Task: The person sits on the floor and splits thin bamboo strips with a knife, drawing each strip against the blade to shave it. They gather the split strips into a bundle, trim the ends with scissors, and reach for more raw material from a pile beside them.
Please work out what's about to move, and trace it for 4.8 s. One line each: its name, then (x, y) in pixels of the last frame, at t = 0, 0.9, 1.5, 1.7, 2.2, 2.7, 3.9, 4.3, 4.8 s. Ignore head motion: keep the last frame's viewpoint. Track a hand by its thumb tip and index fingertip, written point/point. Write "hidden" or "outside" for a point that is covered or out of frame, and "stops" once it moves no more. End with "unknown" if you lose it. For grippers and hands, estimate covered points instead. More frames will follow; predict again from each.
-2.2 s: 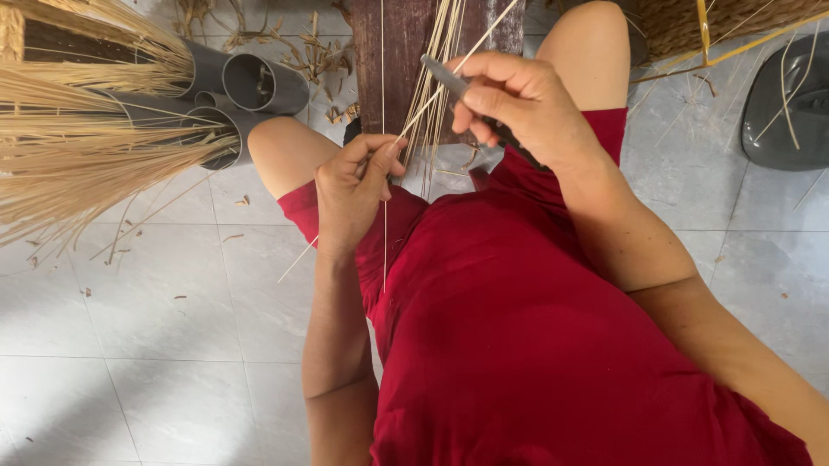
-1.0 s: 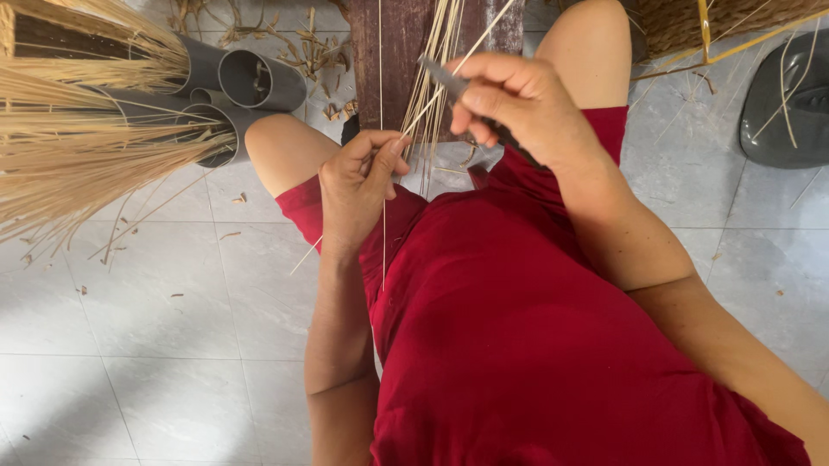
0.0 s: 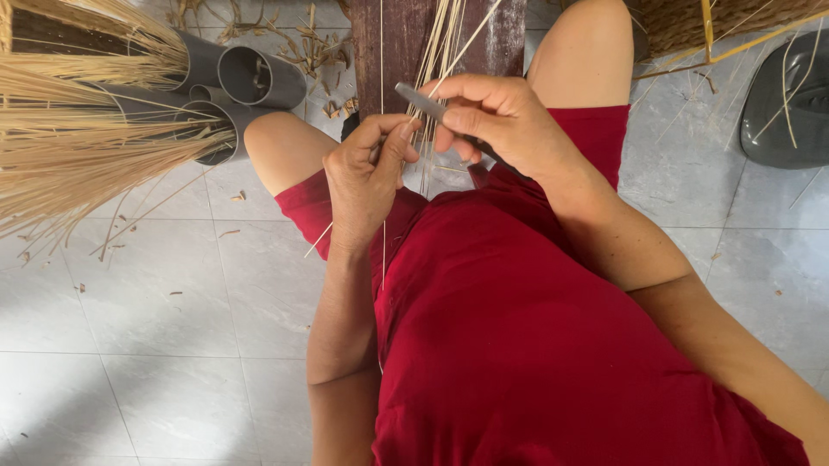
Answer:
black-handled knife: (460, 127) (475, 112) (467, 116) (511, 76) (528, 68) (499, 88) (440, 130) (452, 121) (430, 141)
thin bamboo strip: (421, 107) (424, 105) (421, 109) (425, 111) (435, 102) (438, 95) (425, 92) (429, 93) (414, 100)
left hand: (406, 127)/(414, 121) (408, 127)/(416, 121) (403, 131)/(409, 127) (403, 136)/(409, 132) (406, 137)/(412, 133) (401, 139)/(406, 135) (394, 136)/(398, 132) (397, 136)/(401, 128) (389, 143)/(392, 138)
right hand: (449, 112)/(424, 94) (466, 89)/(443, 66) (458, 100)/(436, 80) (501, 51)/(481, 35) (522, 34)/(504, 12) (486, 67)/(465, 44) (433, 118)/(410, 100) (445, 102)/(423, 82) (422, 129)/(400, 114)

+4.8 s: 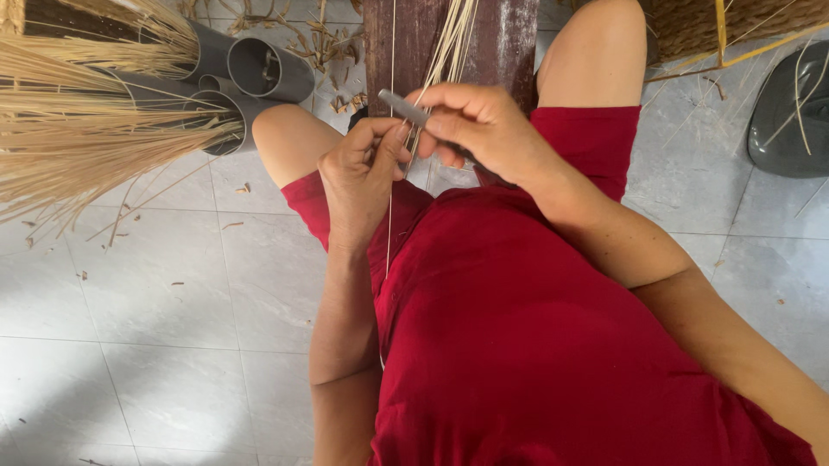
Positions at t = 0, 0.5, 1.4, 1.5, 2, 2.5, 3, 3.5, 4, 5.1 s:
black-handled knife: (440, 131) (440, 130) (487, 77) (451, 120) (493, 64) (446, 99) (462, 80) (470, 84) (428, 129) (526, 72)
thin bamboo strip: (426, 88) (424, 81) (430, 77) (425, 71) (426, 79) (404, 72) (410, 65) (420, 75) (415, 73) outside
left hand: (399, 131)/(402, 127) (397, 126)/(401, 125) (388, 139)/(392, 139) (386, 139)/(391, 137) (362, 162)/(347, 142) (383, 145)/(361, 115) (365, 145)/(366, 140) (366, 157)/(372, 153) (370, 156)/(377, 150) (359, 118)/(367, 108)
right hand: (433, 117)/(411, 102) (437, 111)/(411, 89) (478, 54)/(455, 26) (443, 95)/(419, 76) (487, 27)/(469, 3) (436, 75)/(413, 49) (451, 53)/(430, 24) (459, 55)/(435, 41) (418, 113)/(393, 96) (520, 38)/(498, 16)

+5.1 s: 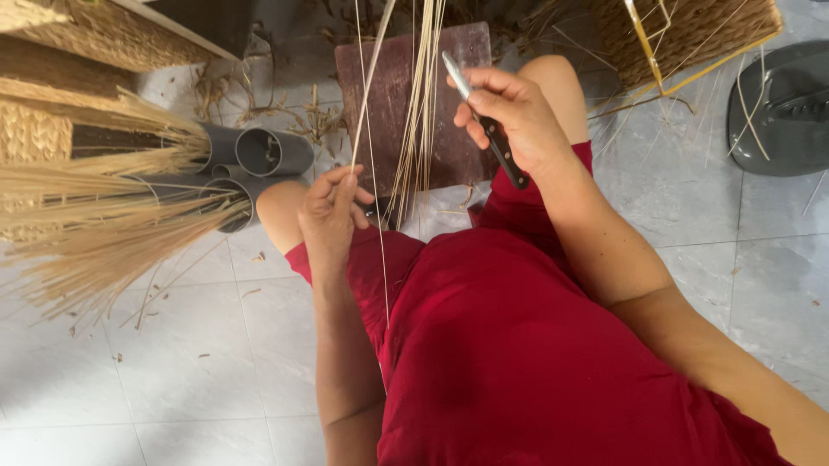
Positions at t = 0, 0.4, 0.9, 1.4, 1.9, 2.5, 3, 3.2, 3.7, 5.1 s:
black-handled knife: (484, 120) (492, 138) (475, 148) (476, 146) (481, 154) (435, 157) (511, 94) (550, 70) (482, 141) (447, 178)
thin bamboo strip: (373, 67) (370, 24) (417, 25) hidden hidden hidden hidden hidden hidden hidden
thin bamboo strip: (369, 129) (369, 129) (369, 129) (362, 102) (370, 101) (351, 152) (436, 114) (434, 126) (372, 119) (415, 131)
left hand: (351, 177)/(357, 168) (357, 154)/(363, 145) (407, 111)/(404, 96) (369, 163)/(356, 153) (364, 201)/(373, 190) (380, 195)/(381, 179) (348, 228)/(354, 222) (328, 242)/(332, 236) (350, 207)/(359, 203) (380, 197)/(392, 193)
right hand: (473, 95)/(453, 81) (483, 116)/(469, 105) (462, 128)/(447, 120) (463, 130)/(448, 129) (462, 138)/(438, 121) (417, 140)/(396, 132) (499, 68)/(480, 51) (546, 37)/(533, 22) (465, 123)/(440, 98) (429, 163)/(402, 146)

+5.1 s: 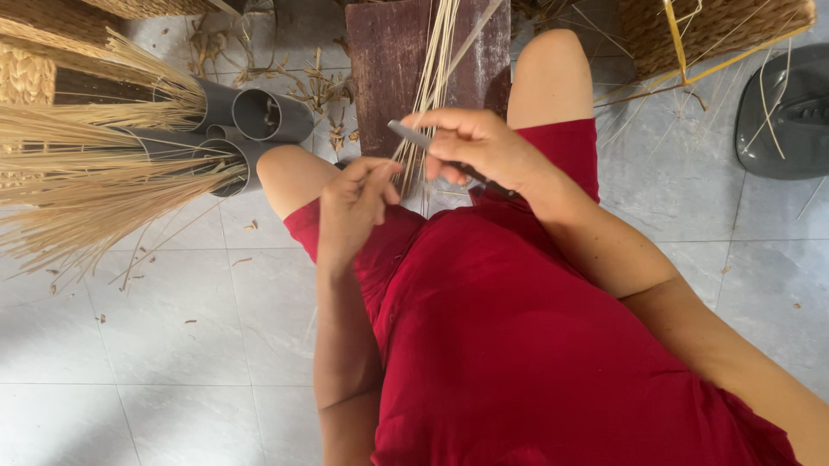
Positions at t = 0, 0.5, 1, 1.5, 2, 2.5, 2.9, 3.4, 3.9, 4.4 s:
black-handled knife: (453, 158) (449, 155) (462, 138) (451, 152) (451, 149) (460, 135) (444, 158) (461, 134) (465, 129) (483, 104)
thin bamboo strip: (434, 93) (430, 105) (428, 117) (433, 107) (431, 99) (432, 107) (431, 103) (435, 98) stops
left hand: (384, 172)/(396, 169) (389, 172)/(393, 169) (398, 160)/(404, 157) (401, 166)/(407, 163) (403, 158)/(409, 150) (399, 160)/(403, 156) (405, 153)/(409, 146) (396, 164)/(400, 161) stops
right hand: (436, 141)/(411, 122) (436, 137)/(415, 127) (450, 121)/(428, 107) (439, 133)/(419, 122) (438, 129)/(417, 111) (446, 120)/(425, 106) (433, 139)/(412, 126) (446, 117)/(424, 107) (447, 113)/(425, 98) (468, 82)/(448, 67)

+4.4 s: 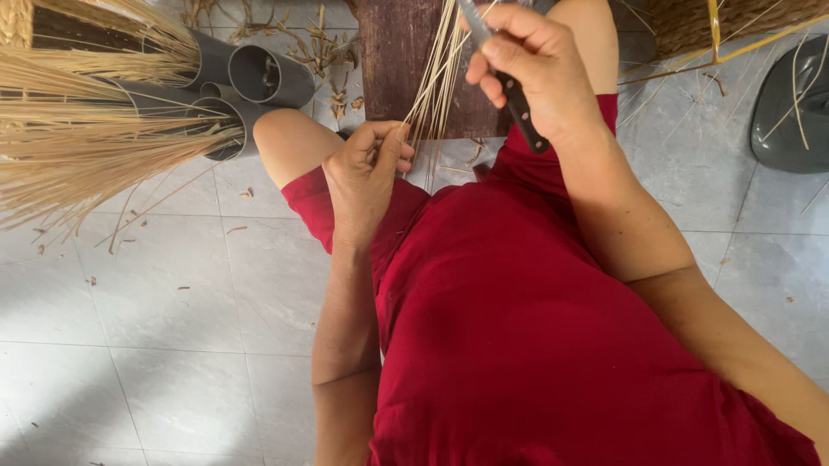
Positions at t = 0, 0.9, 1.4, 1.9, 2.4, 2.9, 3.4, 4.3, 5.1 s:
black-handled knife: (500, 73) (492, 84) (490, 86) (501, 80) (487, 90) (483, 94) (513, 74) (501, 68) (466, 99)
thin bamboo strip: (451, 57) (442, 64) (442, 64) (440, 60) (446, 62) (448, 61) (453, 55) (450, 63) (444, 19)
left hand: (399, 129)/(404, 126) (415, 113)/(397, 81) (416, 100)/(410, 92) (349, 100)/(354, 100) (404, 108)/(409, 101) (430, 115)/(426, 115) (382, 138)/(381, 138) (408, 139)/(411, 141) (422, 131)/(434, 125)
right hand: (486, 46)/(464, 28) (479, 57)/(458, 30) (476, 56)/(455, 28) (487, 47)/(470, 24) (476, 64)/(450, 37) (471, 68)/(449, 42) (500, 32)/(482, 17) (482, 38)/(462, 23) (451, 76)/(432, 61)

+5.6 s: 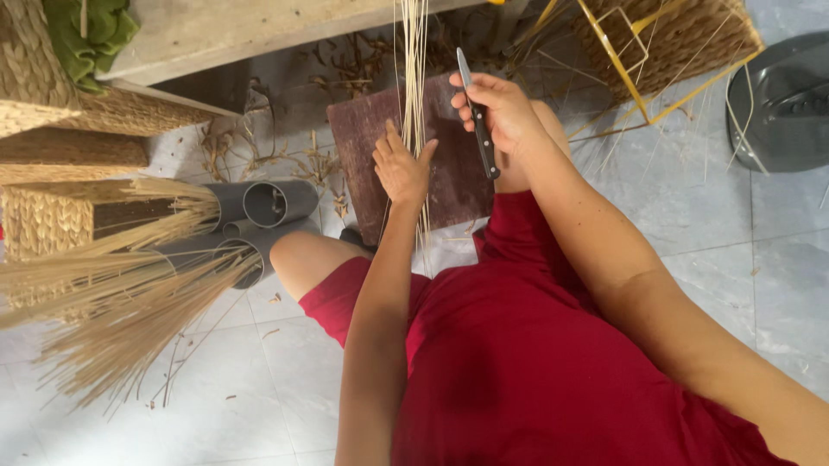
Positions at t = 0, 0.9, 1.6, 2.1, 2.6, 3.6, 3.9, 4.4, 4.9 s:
black-handled knife: (477, 114) (476, 43) hidden hidden hidden hidden hidden hidden hidden
bundle of split bamboo strips: (414, 110) (341, 107) (93, 153) (371, 127) (374, 123) (368, 236) (380, 231) (377, 238) (384, 235)
left hand: (433, 144)/(386, 122) (324, 226)/(334, 238) (233, 154)/(252, 149) (362, 79)/(367, 72) (377, 127)/(396, 113) (392, 264)/(399, 255) (399, 262)/(403, 256) stops
right hand: (470, 88)/(455, 82) (468, 10)/(456, 9) outside unknown

